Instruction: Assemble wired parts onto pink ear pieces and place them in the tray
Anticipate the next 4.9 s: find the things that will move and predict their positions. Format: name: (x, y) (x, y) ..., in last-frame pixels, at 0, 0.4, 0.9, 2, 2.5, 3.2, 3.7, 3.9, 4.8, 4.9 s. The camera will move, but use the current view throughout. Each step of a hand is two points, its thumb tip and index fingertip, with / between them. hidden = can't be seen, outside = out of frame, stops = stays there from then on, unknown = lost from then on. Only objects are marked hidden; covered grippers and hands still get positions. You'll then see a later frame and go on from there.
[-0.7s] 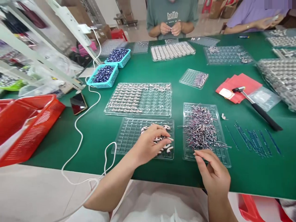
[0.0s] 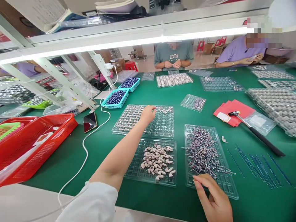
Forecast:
pink ear piece: hidden (159, 110) (176, 123) hidden hidden hidden hidden hidden (181, 170) (181, 170)
small part with thin wires: hidden hidden (203, 177) (192, 183) (191, 177) (190, 178) (193, 182) (193, 182) (196, 177) (195, 176)
left hand: (156, 111)/(156, 109) (160, 109)/(159, 109) (174, 123)/(173, 122) (190, 182)/(188, 185) (190, 178)/(191, 181) (189, 177)/(187, 182) (191, 179)/(185, 182) (191, 179)/(186, 182) (184, 174)/(191, 168) (184, 175)/(191, 167)
right hand: (197, 183)/(193, 180) (200, 181)/(196, 178) (207, 179)/(204, 180) (195, 184)/(192, 188) (194, 180)/(191, 177) (194, 183)/(191, 179) (198, 187)/(195, 182) (199, 187)/(196, 183) (203, 182)/(202, 181) (203, 182)/(202, 180)

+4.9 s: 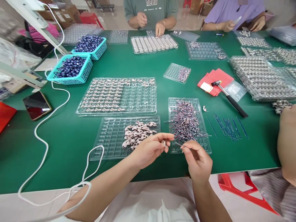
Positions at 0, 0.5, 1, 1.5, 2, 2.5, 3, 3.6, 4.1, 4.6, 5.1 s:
pink ear piece: (164, 143) (170, 143) (172, 143) (173, 142) (172, 141) (171, 140) (173, 143) (175, 144) (174, 144) (175, 145) (176, 147)
left hand: (168, 147)/(175, 138) (173, 142)/(174, 140) (174, 143)/(174, 140) (174, 142)/(173, 140) (174, 141)/(171, 141) (173, 140)/(171, 140) (175, 143)/(175, 141) (177, 147)/(176, 143) (174, 146)/(177, 143) (176, 147)/(176, 145) (174, 149)/(176, 148)

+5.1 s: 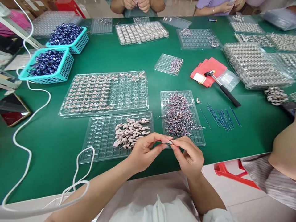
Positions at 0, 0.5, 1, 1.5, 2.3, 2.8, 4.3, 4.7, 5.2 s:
pink ear piece: (168, 142) (167, 142) (167, 143) (168, 145) (168, 145) (168, 145) hidden (105, 84) hidden
left hand: (166, 145)/(168, 144) (164, 146)/(170, 140) (166, 145)/(170, 142) (166, 147)/(174, 145) (167, 146)/(172, 146) (167, 146)/(172, 145) (120, 127)/(122, 126) (108, 85)/(107, 85) (116, 77)/(112, 74)

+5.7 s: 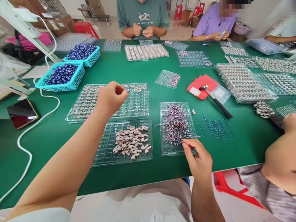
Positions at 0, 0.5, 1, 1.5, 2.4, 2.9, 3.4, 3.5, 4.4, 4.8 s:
pink ear piece: (133, 109) (160, 148) (157, 146) hidden hidden hidden hidden hidden hidden hidden
small part with thin wires: hidden (175, 144) (175, 143) (164, 150) (164, 149) (163, 149) (162, 149) (163, 149) (165, 151) (165, 152)
left hand: (126, 92)/(124, 92) (160, 148)/(161, 145) (157, 146)/(162, 145) (162, 150)/(163, 152) (160, 145)/(161, 150) (161, 147)/(159, 153) (161, 147)/(158, 152) (161, 147)/(159, 153) (162, 149)/(159, 155) (162, 150)/(157, 155)
right hand: (184, 146)/(182, 143) (177, 146)/(174, 145) (178, 143)/(176, 145) (167, 153)/(164, 153) (168, 151)/(166, 148) (168, 154)/(163, 152) (166, 155)/(163, 149) (166, 154)/(163, 149) (168, 154)/(166, 153) (171, 154)/(169, 153)

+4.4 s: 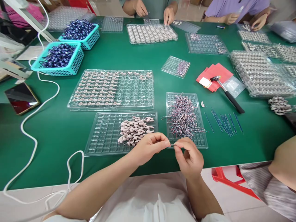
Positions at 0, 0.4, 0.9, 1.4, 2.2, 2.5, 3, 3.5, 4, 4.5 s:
left hand: (171, 143)/(167, 148) (171, 143)/(165, 148) (172, 145)/(167, 150) (166, 143)/(173, 140) (168, 137)/(170, 130) (168, 138)/(171, 129) (168, 136)/(170, 129) (168, 140)/(170, 130) (167, 142)/(173, 132) (167, 144)/(174, 130)
right hand: (176, 148)/(175, 147) (180, 148)/(178, 147) (181, 147)/(179, 148) (183, 145)/(181, 144) (182, 145)/(182, 145) (180, 145)/(179, 144) (179, 145)/(179, 143) (176, 146)/(176, 144) (175, 145)/(173, 144) (174, 147)/(172, 144)

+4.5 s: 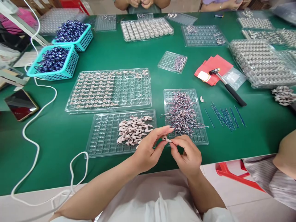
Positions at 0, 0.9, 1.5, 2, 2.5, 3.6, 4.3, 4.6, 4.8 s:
left hand: (166, 143)/(171, 128) (167, 141)/(174, 140) (166, 140)/(172, 138) (165, 141)/(172, 140) (164, 142)/(172, 142) (167, 144)/(173, 144) stops

